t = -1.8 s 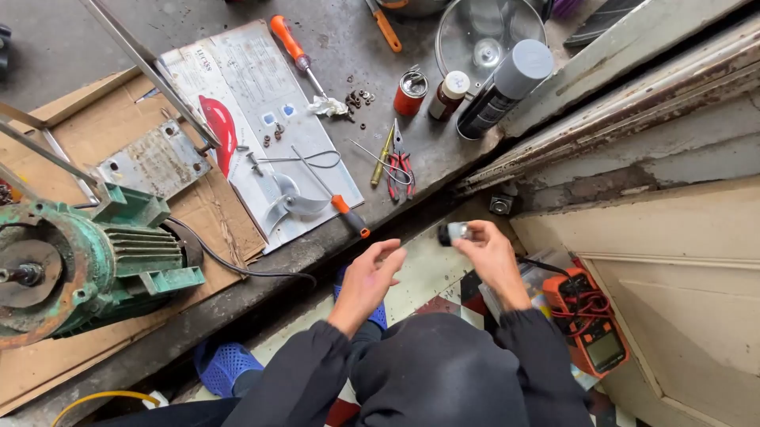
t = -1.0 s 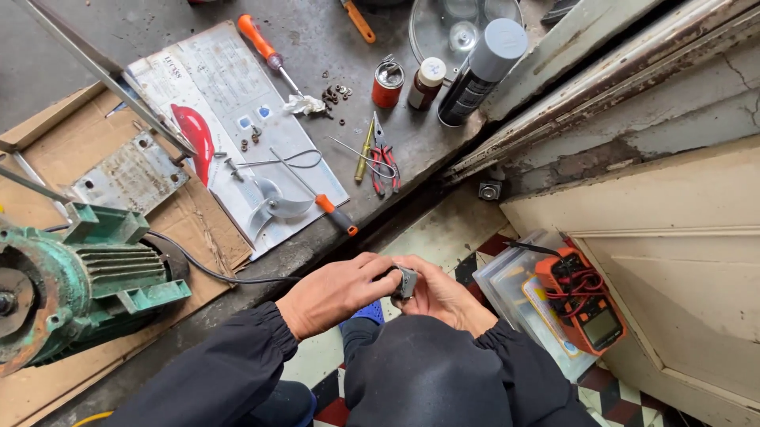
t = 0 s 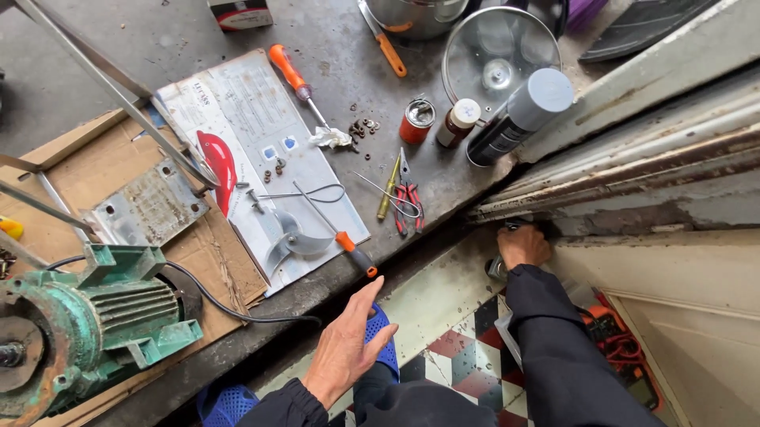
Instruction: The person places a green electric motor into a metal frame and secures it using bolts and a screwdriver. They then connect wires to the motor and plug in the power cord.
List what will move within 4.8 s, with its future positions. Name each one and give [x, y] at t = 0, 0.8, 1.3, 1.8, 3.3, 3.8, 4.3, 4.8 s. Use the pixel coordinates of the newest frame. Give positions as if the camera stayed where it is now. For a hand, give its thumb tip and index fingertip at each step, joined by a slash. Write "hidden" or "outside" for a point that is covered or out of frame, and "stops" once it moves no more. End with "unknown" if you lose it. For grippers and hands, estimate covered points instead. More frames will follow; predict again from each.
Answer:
rotary switch with square faceplate: [513, 225] [403, 306] [367, 343] [387, 300] [409, 285] [410, 282] [432, 270] [505, 237]
left hand: [392, 332]/[380, 281] [416, 325]/[398, 272] [377, 352]/[373, 292] [407, 309]/[377, 274] [422, 292]/[386, 266] [423, 290]/[389, 268] [419, 275]/[410, 275] [338, 305]/[348, 292]
right hand: [506, 232]/[517, 242] [420, 325]/[413, 279] [394, 339]/[373, 325] [392, 286]/[410, 301] [404, 286]/[422, 298] [405, 284]/[423, 288] [416, 284]/[439, 249] [501, 248]/[515, 232]

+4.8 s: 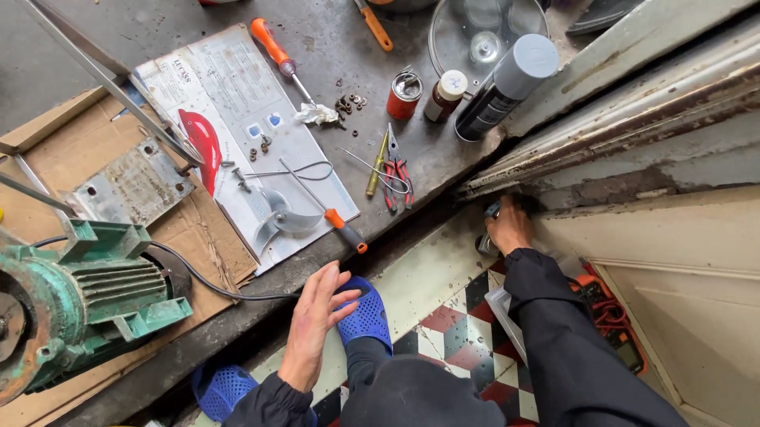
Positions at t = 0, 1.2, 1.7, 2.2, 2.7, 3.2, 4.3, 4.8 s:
green electric motor: [83, 299] [83, 299] [83, 299] [83, 299] [83, 299] [83, 299] [44, 294] [49, 299]
left hand: [328, 274]/[339, 264] [323, 280]/[330, 272] [317, 288]/[321, 279] [298, 309]/[307, 292] [166, 390]/[167, 350] [46, 377]/[68, 360] outside outside/[4, 319]
right hand: [491, 220]/[504, 204] [459, 250]/[475, 234] [470, 239]/[481, 229] [452, 250]/[463, 236] [351, 155]/[342, 180] outside outside [6, 84]/outside

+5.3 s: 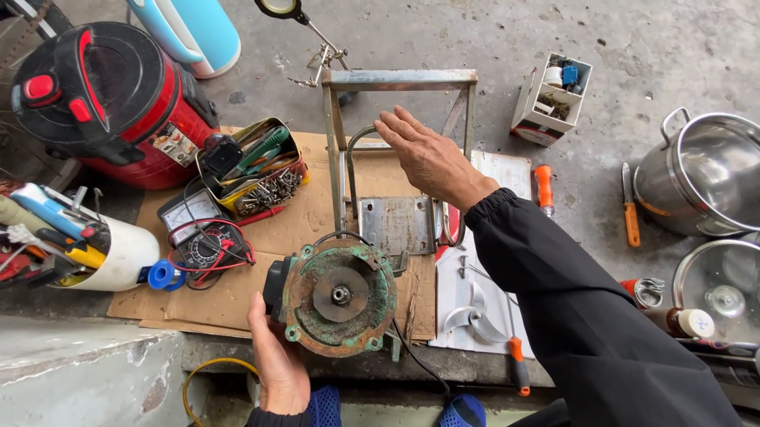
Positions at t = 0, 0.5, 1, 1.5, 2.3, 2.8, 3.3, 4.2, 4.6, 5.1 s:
metal frame with mounting plate: [399, 160] [399, 160] [405, 152] [405, 140] [403, 144] [396, 150] [396, 169] stops
black power cord: [416, 358] [416, 358] [416, 358] [416, 358] [416, 358] [414, 345] [454, 323] [164, 373] [200, 346] [217, 297]
left hand: [252, 300]/[289, 283] [347, 168]/[333, 156] [345, 156]/[341, 151] [346, 144]/[352, 158] [345, 149]/[352, 152] [339, 162]/[338, 174] [247, 239]/[238, 172] [210, 329]/[235, 327] [234, 266]/[227, 246] [272, 269]/[276, 266]
right hand: [407, 152]/[380, 123] [412, 150]/[383, 116] [404, 130]/[383, 104] [400, 118]/[384, 93] [406, 138]/[406, 97] [421, 373]/[429, 357] [452, 321]/[452, 339] outside/[200, 397] [389, 391]/[382, 385] [417, 376]/[407, 353]

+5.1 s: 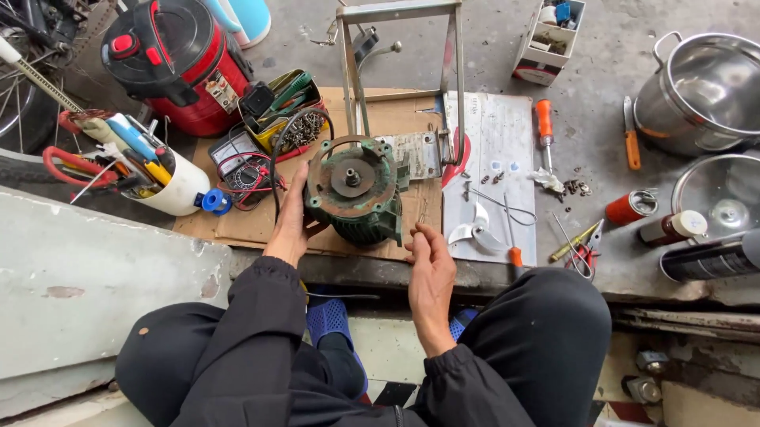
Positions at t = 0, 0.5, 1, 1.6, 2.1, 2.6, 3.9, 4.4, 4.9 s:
green electric motor: [354, 193] [355, 185] [358, 186] [353, 195] [387, 210] [394, 251] [366, 267] [384, 147] [392, 148]
left hand: [309, 150]/[310, 171] [308, 148]/[313, 167] [311, 151]/[313, 167] [307, 163]/[311, 179] [336, 189]/[336, 181] [358, 224]/[343, 191] [308, 244]/[327, 239] [351, 125]/[334, 115] [368, 129]/[342, 116]
right hand: [420, 233]/[414, 226] [418, 249]/[421, 230] [405, 258]/[404, 249] [391, 222]/[396, 218] [441, 231]/[418, 241] [453, 267]/[433, 276] [427, 252]/[424, 270] [446, 139]/[440, 163] [434, 130]/[440, 146]

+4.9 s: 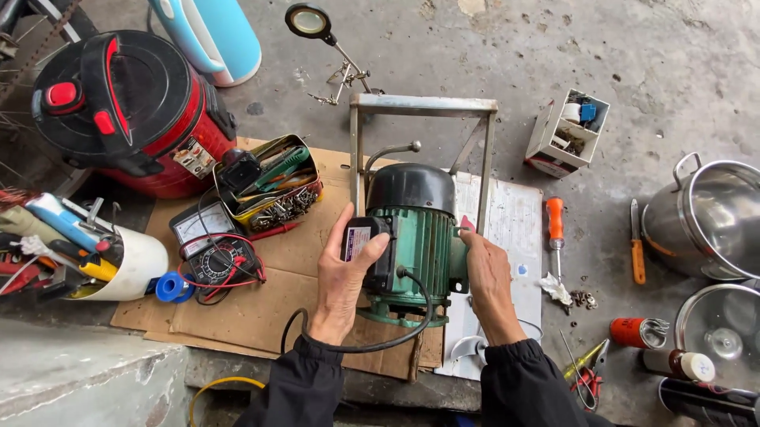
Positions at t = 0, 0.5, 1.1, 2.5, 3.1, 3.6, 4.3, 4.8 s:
green electric motor: [406, 243] [405, 243] [410, 241] [417, 262] [417, 249] [409, 256] stops
left hand: [394, 235]/[353, 203] [415, 243]/[358, 200] [408, 242]/[357, 203] [338, 391]/[349, 393] [335, 228]/[347, 212] [363, 173]/[371, 164] [437, 159]/[414, 188] [343, 152]/[348, 141]
right hand: [458, 231]/[456, 241] [450, 238]/[449, 244] [497, 255]/[481, 244] [455, 280]/[480, 268] [468, 300]/[459, 304] [441, 325]/[416, 341] [445, 330]/[422, 337] [440, 327]/[418, 356]

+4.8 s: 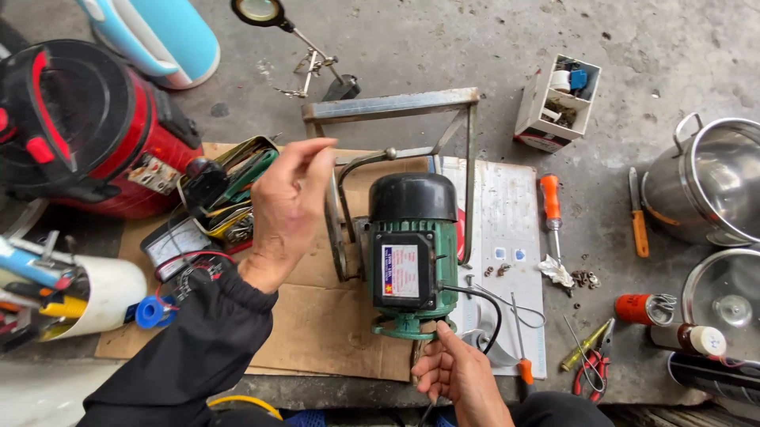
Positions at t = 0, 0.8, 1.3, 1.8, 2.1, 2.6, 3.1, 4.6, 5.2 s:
green electric motor: [411, 253] [410, 264] [428, 271] [430, 279] [443, 261] [437, 269] [426, 276] [408, 276] [417, 280]
metal frame with mounting plate: [394, 178] [376, 193] [363, 219] [357, 246] [369, 249] [366, 235] [359, 247] [358, 255] [353, 258]
left hand: [328, 160]/[333, 147] [309, 236]/[343, 261] [325, 288]/[368, 298] [338, 329]/[386, 316] [201, 244]/[240, 237] [384, 213]/[387, 218] [373, 201]/[388, 213] [353, 221]/[361, 252] [344, 233]/[341, 251]
right hand: [447, 324]/[426, 355] [459, 323]/[444, 337] [501, 297]/[498, 317] [512, 288]/[511, 319] [520, 281]/[522, 306] [511, 283]/[514, 322] [507, 291]/[510, 328] [493, 263]/[488, 278] [493, 266]/[499, 290]

